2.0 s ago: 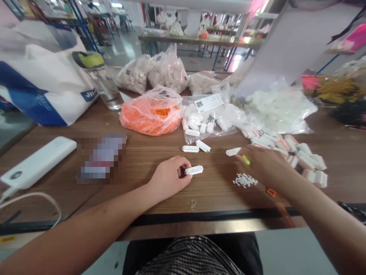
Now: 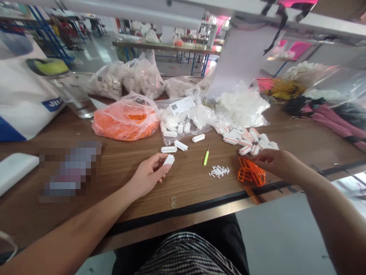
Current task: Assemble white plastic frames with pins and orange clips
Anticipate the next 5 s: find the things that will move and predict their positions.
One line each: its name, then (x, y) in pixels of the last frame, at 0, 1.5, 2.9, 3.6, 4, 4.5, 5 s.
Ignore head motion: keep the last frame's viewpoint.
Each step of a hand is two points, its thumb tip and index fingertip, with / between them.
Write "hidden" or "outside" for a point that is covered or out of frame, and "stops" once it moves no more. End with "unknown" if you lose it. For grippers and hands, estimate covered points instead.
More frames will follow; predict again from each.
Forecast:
white plastic frame: (169, 161) (168, 160) (172, 172) stops
orange plastic clip: hidden (246, 156) (176, 166) (172, 171) (174, 168) (175, 172) (174, 171)
left hand: (171, 165)/(171, 161) (170, 164)/(170, 160) (175, 171)/(179, 169) (174, 171)/(178, 168) (175, 174)/(179, 167) stops
right hand: (252, 162)/(251, 162) (245, 153)/(245, 157) (181, 172)/(172, 174) (177, 175)/(171, 180) (175, 172)/(175, 177) (175, 168)/(176, 163) (176, 169)/(173, 167)

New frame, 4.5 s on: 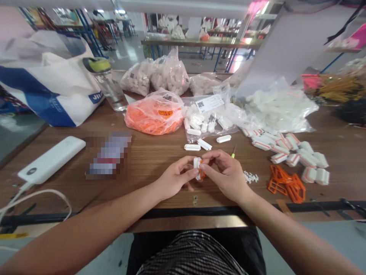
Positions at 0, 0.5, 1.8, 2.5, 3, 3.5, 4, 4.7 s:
white plastic frame: (197, 167) (197, 168) (197, 165) (196, 163) (194, 161) (193, 161) (193, 161) (196, 163)
orange plastic clip: (201, 169) (201, 168) (200, 164) (198, 162) (196, 160) (194, 158) (194, 158) (198, 163)
left hand: (202, 170)/(203, 163) (202, 171)/(203, 163) (202, 168)/(200, 161) (201, 165)/(198, 159) (199, 162)/(197, 159) (198, 161)/(197, 162) (197, 162)/(198, 162) (197, 163)/(200, 162)
right hand: (202, 166)/(203, 161) (202, 166)/(199, 164) (204, 165)/(196, 160) (204, 164)/(199, 160) (202, 169)/(194, 161) (203, 170)/(192, 162) (203, 170)/(194, 162) (210, 164)/(204, 160)

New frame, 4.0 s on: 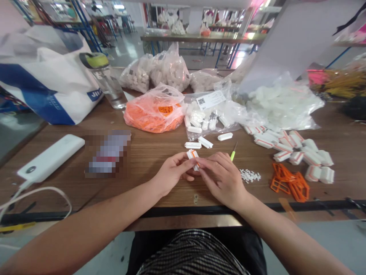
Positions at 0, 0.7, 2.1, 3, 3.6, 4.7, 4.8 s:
white plastic frame: (193, 159) (197, 161) (196, 160) (198, 167) (201, 175) (202, 170) (202, 168)
orange plastic clip: (194, 157) (198, 161) (196, 160) (198, 165) (200, 175) (202, 170) (202, 166)
left hand: (198, 160)/(198, 160) (198, 161)/(201, 160) (198, 166)/(202, 156) (198, 176)/(206, 157) (198, 171)/(208, 157) (195, 172)/(203, 164) (196, 167)/(202, 160)
right hand: (203, 169)/(194, 161) (211, 162)/(205, 158) (201, 168)/(200, 167) (201, 166)/(198, 163) (200, 168)/(204, 171) (201, 171)/(197, 155) (202, 169)/(199, 154)

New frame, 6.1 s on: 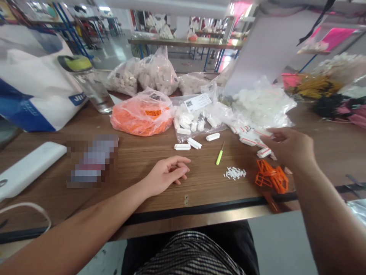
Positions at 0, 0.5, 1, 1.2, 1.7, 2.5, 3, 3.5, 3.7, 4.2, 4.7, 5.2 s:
white plastic frame: (213, 137) (213, 137) (200, 156) (189, 163) (189, 174) (190, 174) (190, 174) (190, 174) (190, 175) (190, 175) (190, 175) (186, 175)
small white pin: hidden hidden hidden hidden hidden hidden hidden hidden hidden hidden (218, 162) (186, 172)
left hand: (187, 168)/(190, 163) (188, 170)/(190, 167) (188, 167)/(190, 165) (188, 164)/(192, 169) (186, 177)/(192, 172) (186, 178)/(191, 171) (186, 177)/(191, 170) (186, 177)/(191, 170) (186, 177)/(191, 170) (186, 178)/(190, 171) (184, 179)/(187, 174) (187, 178)/(184, 175)
right hand: (260, 136)/(264, 133) (220, 139)/(214, 135) (202, 159)/(199, 156) (189, 169)/(188, 163) (232, 161)/(231, 165) (235, 161)/(234, 164) (236, 162)/(235, 167) (242, 163)/(240, 168) (242, 162)/(237, 166) (240, 163)/(240, 167) (219, 161)/(221, 166) (188, 171)/(189, 175)

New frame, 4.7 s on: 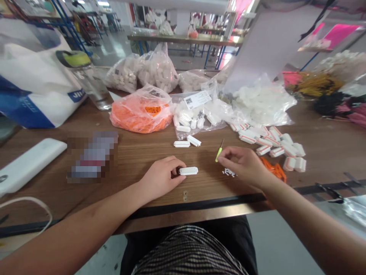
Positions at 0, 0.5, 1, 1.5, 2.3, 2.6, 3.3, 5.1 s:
small white pin: (217, 159) (185, 169) (186, 169) (184, 171) hidden hidden hidden hidden
right hand: (218, 158)/(219, 163) (187, 168)/(188, 172) (187, 168)/(188, 172) (190, 173)/(187, 178) (235, 164)/(237, 169) (236, 163)/(239, 171) (215, 163)/(217, 167) (244, 162)/(241, 166)

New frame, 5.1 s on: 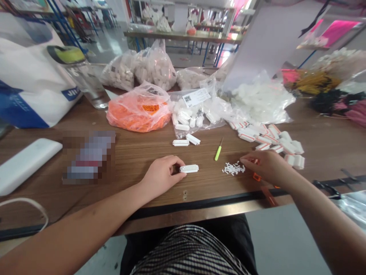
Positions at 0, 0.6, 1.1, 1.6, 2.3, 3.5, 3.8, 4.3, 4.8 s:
small white pin: hidden (209, 162) (187, 168) (187, 167) hidden hidden hidden hidden hidden
right hand: (244, 160)/(241, 164) (212, 161)/(212, 165) (189, 166)/(190, 171) (193, 169)/(191, 172) (237, 163)/(238, 167) (185, 173)/(188, 179) (229, 158)/(229, 163) (239, 163)/(240, 169) (214, 160)/(215, 165)

